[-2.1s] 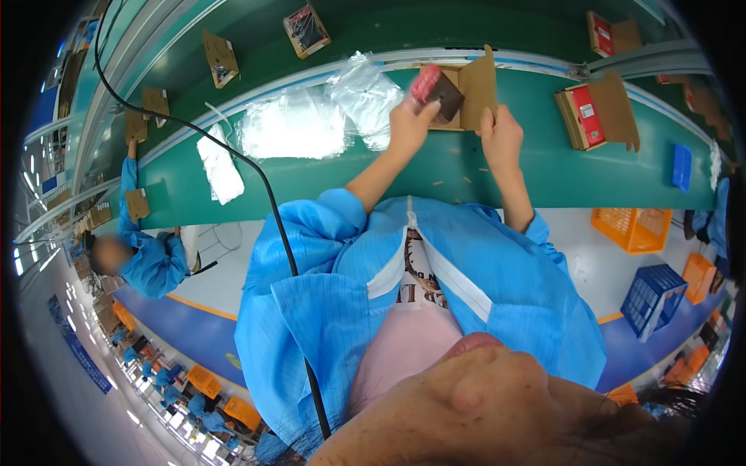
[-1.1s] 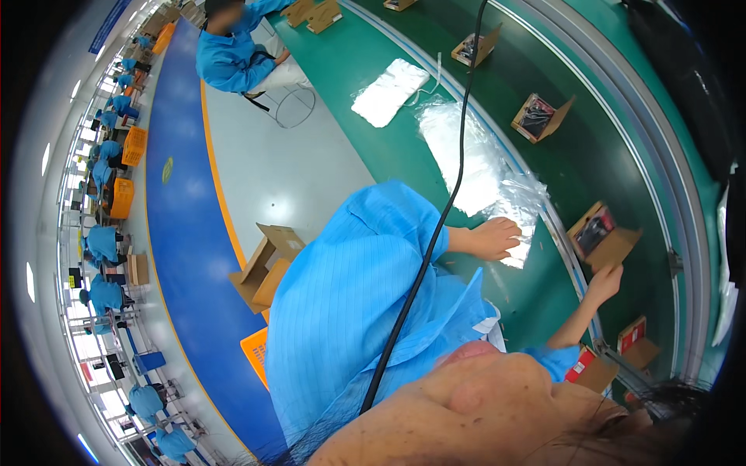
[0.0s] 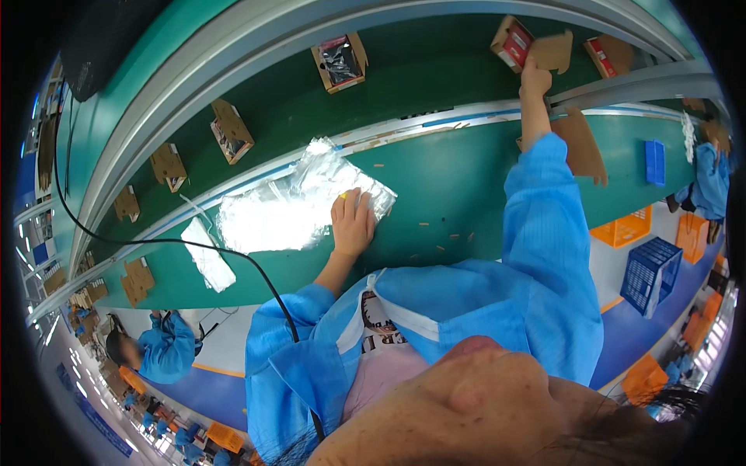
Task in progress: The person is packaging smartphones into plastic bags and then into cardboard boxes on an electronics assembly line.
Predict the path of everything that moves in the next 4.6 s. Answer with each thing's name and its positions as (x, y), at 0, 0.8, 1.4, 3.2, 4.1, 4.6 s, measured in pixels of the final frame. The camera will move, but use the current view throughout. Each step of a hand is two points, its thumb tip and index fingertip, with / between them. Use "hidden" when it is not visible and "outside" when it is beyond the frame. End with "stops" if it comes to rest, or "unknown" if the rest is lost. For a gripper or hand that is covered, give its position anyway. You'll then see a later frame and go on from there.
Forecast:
brown cardboard box: (530, 47) (494, 140) (486, 150) (486, 150) (466, 159) (442, 163)
red smartphone: (515, 43) (416, 189) (416, 189) (362, 175) (451, 136) (429, 164)
clear plastic bag: (347, 184) (347, 184) (346, 189) (347, 179) (450, 131) (425, 159)
right hand: (530, 53)/(531, 65) (511, 164)/(519, 178) (407, 188)/(416, 150) (377, 181)/(372, 184) (492, 171)/(492, 163) (469, 178)/(473, 177)

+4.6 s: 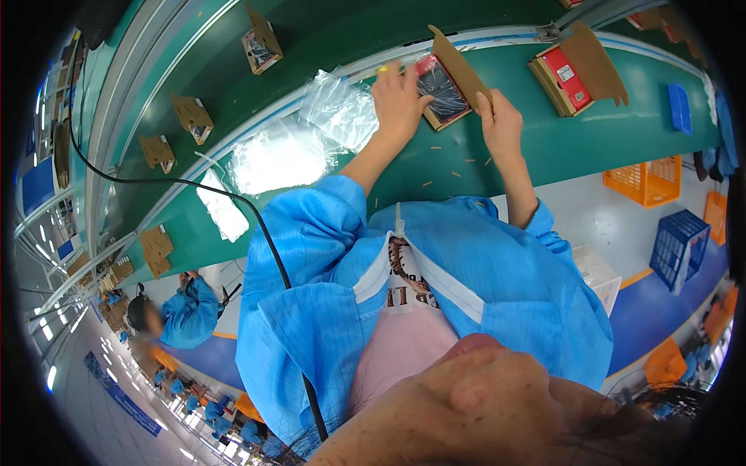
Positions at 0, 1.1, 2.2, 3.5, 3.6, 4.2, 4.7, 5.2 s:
brown cardboard box: (450, 82) (265, 92) stops
red smartphone: (438, 87) (233, 90) stops
clear plastic bag: (434, 84) (233, 90) stops
brown cardboard box: hidden outside (473, 85) (516, 72) stops
red smartphone: hidden outside (459, 93) (428, 115) (438, 124) (422, 116) (421, 115) (399, 133)
clear plastic bag: (340, 111) (340, 111) (340, 111) (354, 122) (355, 122) (353, 124) (351, 119) (343, 125)
left hand: (430, 97)/(416, 72) (394, 123)/(387, 105) (364, 107)/(374, 100) (381, 143)/(382, 137) (376, 144)/(378, 137) (378, 141)/(370, 135) (385, 132)/(384, 129) (378, 135)/(379, 128)
right hand: (479, 95)/(485, 96) outside/(588, 17) (525, 98)/(511, 76) (452, 125)/(431, 87) (445, 123)/(435, 79) (467, 109)/(460, 113) (458, 122)/(458, 119) (418, 142)/(425, 142)

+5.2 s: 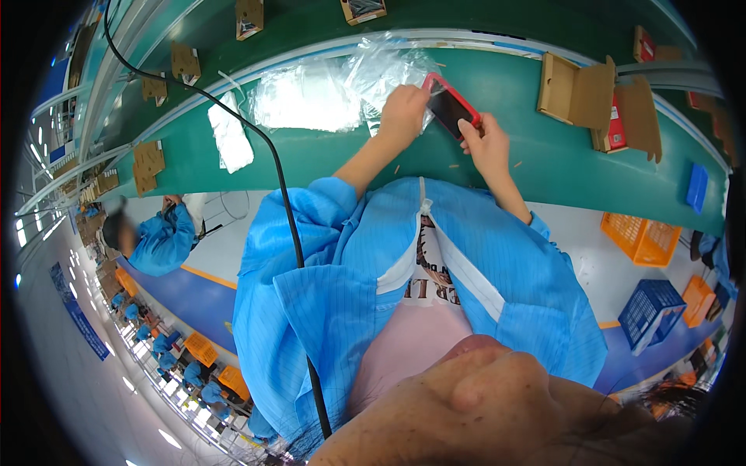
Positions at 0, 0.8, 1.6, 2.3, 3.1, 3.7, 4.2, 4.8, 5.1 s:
brown cardboard box: (576, 92) (576, 92) (531, 76) (492, 71) (500, 16) outside stops
red smartphone: (451, 108) (442, 91) (466, 48) (474, 75) (488, 13) outside stops
clear plastic bag: (394, 82) (445, 102) (469, 57) (470, 72) (488, 13) outside stops
brown cardboard box: (653, 47) (653, 47) (653, 47) (653, 47) (653, 47) (653, 47) (608, 24) (506, 80) (509, 83)
red smartphone: (645, 45) (645, 45) (645, 45) (645, 45) (645, 45) (645, 45) (597, 19) (531, 67) (485, 103)
left hand: (425, 103)/(428, 98) (442, 80)/(453, 83) (452, 42)/(455, 38) (467, 89)/(452, 61) (405, 103)/(401, 91) (419, 108)/(411, 100) (418, 112)/(414, 108) (446, 46)/(449, 32) (419, 102)/(419, 94)
right hand: (461, 124)/(467, 127) (470, 116)/(464, 115) (545, 101)/(544, 100) (501, 92)/(504, 92) (523, 26)/(530, 25) (499, 81)/(510, 69) (603, 30)/(607, 42) (529, 108)/(522, 80) (533, 109)/(528, 79)

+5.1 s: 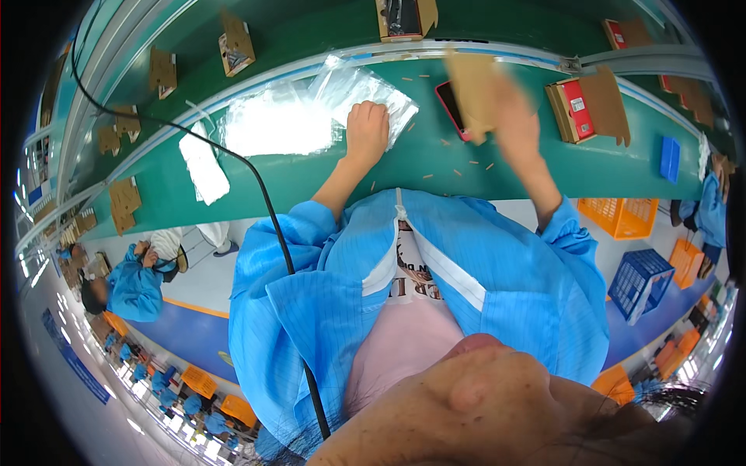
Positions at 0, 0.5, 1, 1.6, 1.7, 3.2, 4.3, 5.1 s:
brown cardboard box: (476, 91) (520, 93) (520, 93) (520, 93) (520, 93) (520, 93) (473, 88) (443, 7)
red smartphone: (452, 111) (459, 113) (444, 98) (407, 129) (401, 116) (395, 72) (460, 95) (438, 6)
clear plastic bag: (371, 103) (362, 105) (361, 105) (363, 109) (359, 111) (389, 88) (459, 94) (438, 6)
left hand: (387, 116)/(387, 108) (381, 120)/(381, 117) (388, 121)/(386, 119) (380, 115)/(384, 109) (381, 119)/(387, 113) (380, 71)/(390, 78) (457, 102)/(444, 77) (359, 90)/(350, 67)
right hand: (500, 111)/(492, 82) (468, 138)/(476, 133) (462, 96)/(460, 97) (419, 140)/(423, 140) (419, 133)/(416, 137) (421, 101)/(410, 96) (488, 111)/(490, 106) (475, 45)/(488, 44)

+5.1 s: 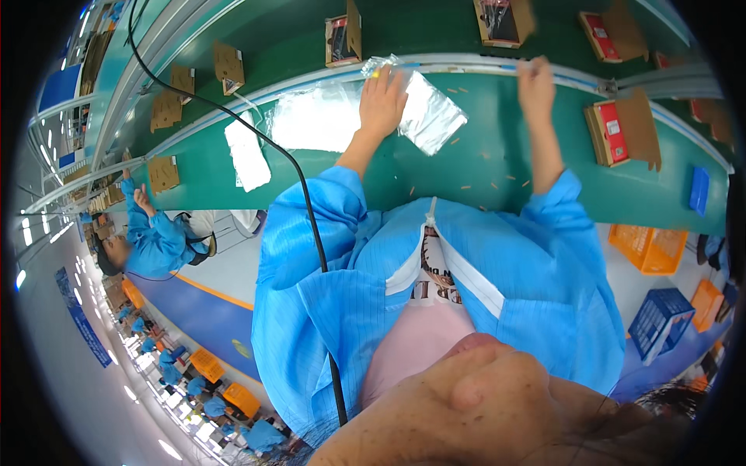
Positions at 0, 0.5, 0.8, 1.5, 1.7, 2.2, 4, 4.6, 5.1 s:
brown cardboard box: (612, 35) (612, 35) (612, 35) (612, 35) (612, 35) (582, 26) (566, 113) stops
red smartphone: (599, 36) (599, 36) (599, 36) (599, 36) (599, 36) (570, 27) (482, 109) (455, 148) (437, 106)
left hand: (407, 97)/(399, 74) (407, 104)/(390, 79) (417, 102)/(400, 77) (435, 126)/(436, 123) (423, 124)/(426, 122) (438, 131)/(426, 127) (432, 131)/(431, 128) (424, 123)/(424, 121) (447, 136)/(450, 126)
right hand: (519, 62)/(531, 63) (405, 122)/(404, 119) (430, 111)/(435, 108) (455, 121)/(456, 109) (511, 92)/(524, 86) (588, 40)/(593, 51) (477, 115)/(476, 73) (465, 166)/(476, 161) (444, 129)/(469, 96)

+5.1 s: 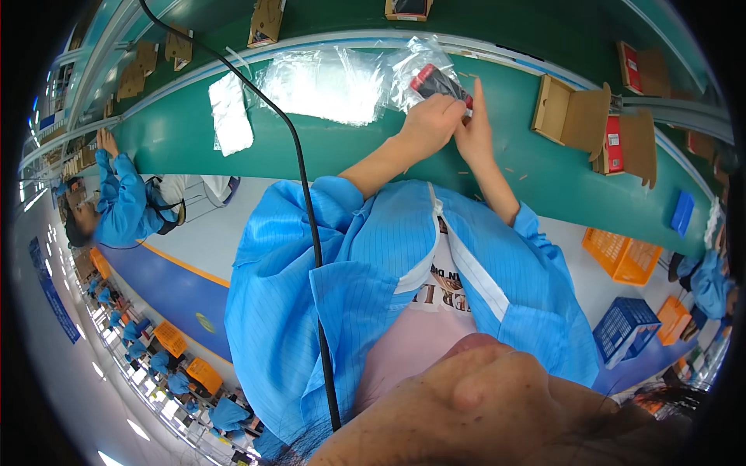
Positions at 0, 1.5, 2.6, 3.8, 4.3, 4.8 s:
brown cardboard box: (571, 115) (524, 96) (503, 10) stops
red smartphone: (441, 89) (513, 103) (497, 11) stops
clear plastic bag: (427, 77) (507, 101) (497, 11) stops
brown cardboard box: (642, 70) (642, 70) (642, 70) (542, 62) (564, 91) (582, 109)
red smartphone: (631, 68) (631, 68) (631, 68) (631, 68) (631, 68) (510, 91)
left hand: (456, 118)/(462, 109) (521, 111)/(525, 99) (429, 52)/(423, 45) (454, 119)/(448, 114) (458, 125)/(451, 112) (449, 116)/(450, 113)
right hand: (451, 112)/(481, 83) (547, 122)/(546, 124) (497, 76)/(513, 75) (562, 81)/(566, 61) (583, 115)/(589, 103) (492, 101)/(504, 64)

